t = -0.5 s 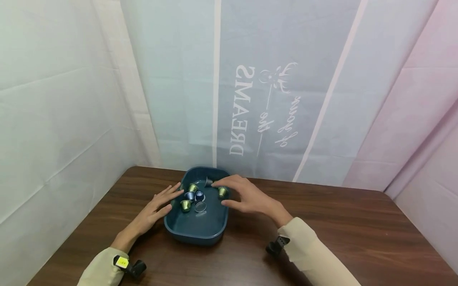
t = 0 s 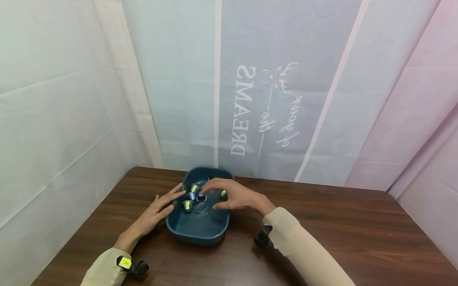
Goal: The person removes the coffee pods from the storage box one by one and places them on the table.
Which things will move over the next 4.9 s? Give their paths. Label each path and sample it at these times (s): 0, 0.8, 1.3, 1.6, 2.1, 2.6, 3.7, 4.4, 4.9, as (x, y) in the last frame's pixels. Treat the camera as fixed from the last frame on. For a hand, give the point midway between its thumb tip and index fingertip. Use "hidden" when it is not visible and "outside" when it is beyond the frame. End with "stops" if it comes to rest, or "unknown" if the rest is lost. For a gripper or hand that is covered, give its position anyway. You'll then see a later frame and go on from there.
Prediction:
dark coffee pod with silver top: (202, 207) (202, 207) (203, 207) (202, 209) (202, 210) (201, 212) (204, 203) (226, 184) (243, 183)
right hand: (209, 203) (204, 206) (202, 208) (203, 210) (203, 211) (202, 216) (205, 206) (228, 188) (245, 187)

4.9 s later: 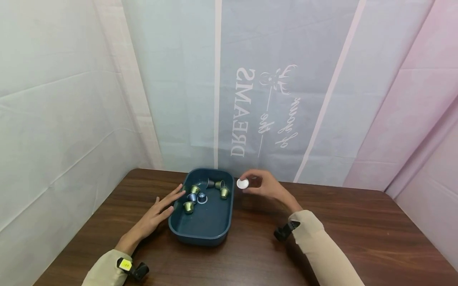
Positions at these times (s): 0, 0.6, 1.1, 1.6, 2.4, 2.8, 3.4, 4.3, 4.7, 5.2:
dark coffee pod with silver top: (243, 184) (253, 189) stops
right hand: (245, 187) (256, 193) (255, 196) (255, 195) (256, 193) (256, 189) (237, 187) (206, 194) (198, 199) (191, 203)

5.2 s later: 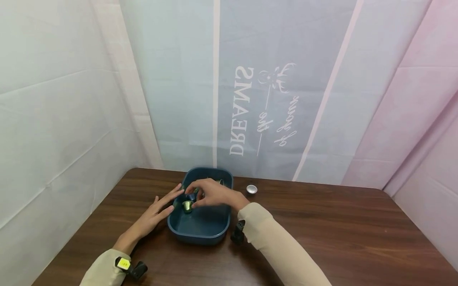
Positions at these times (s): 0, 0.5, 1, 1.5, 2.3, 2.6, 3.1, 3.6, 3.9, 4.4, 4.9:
green coffee pod with silver top: (188, 207) (188, 205) (189, 209) (189, 213) (190, 213) (194, 205) (209, 190) (227, 181) (241, 179) (265, 179) (269, 185)
right hand: (190, 202) (187, 209) (188, 213) (188, 217) (189, 218) (193, 210) (210, 194) (230, 186) (245, 185) (269, 185) (273, 189)

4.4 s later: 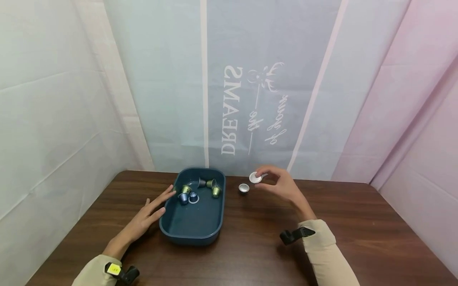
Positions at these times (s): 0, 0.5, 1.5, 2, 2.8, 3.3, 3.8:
green coffee pod with silver top: (255, 178) (260, 183) (257, 190) stops
right hand: (260, 183) (265, 187) (261, 194) (261, 194) (265, 191) (260, 187) (241, 184)

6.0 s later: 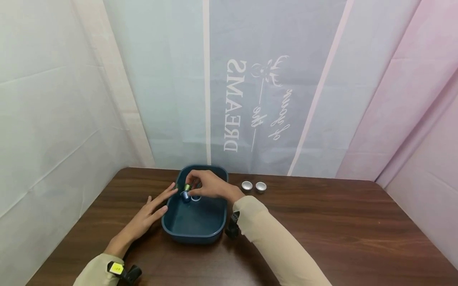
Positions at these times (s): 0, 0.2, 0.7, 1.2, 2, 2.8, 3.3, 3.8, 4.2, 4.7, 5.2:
blue coffee pod with silver top: (185, 196) (185, 196) (185, 196) (185, 197) (184, 199) (200, 184) (215, 181) (243, 176) (265, 176) (274, 181) (274, 186)
right hand: (189, 191) (187, 193) (186, 195) (185, 199) (185, 204) (201, 189) (218, 186) (246, 182) (269, 182) (277, 186) (277, 191)

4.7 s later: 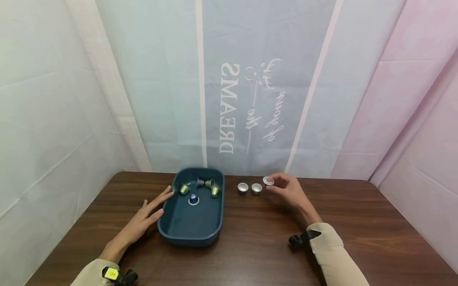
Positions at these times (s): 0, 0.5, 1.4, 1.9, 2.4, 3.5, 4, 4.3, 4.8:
right hand: (272, 187) (273, 191) (273, 193) (273, 193) (274, 192) (245, 179) (219, 182) (203, 189) (191, 200)

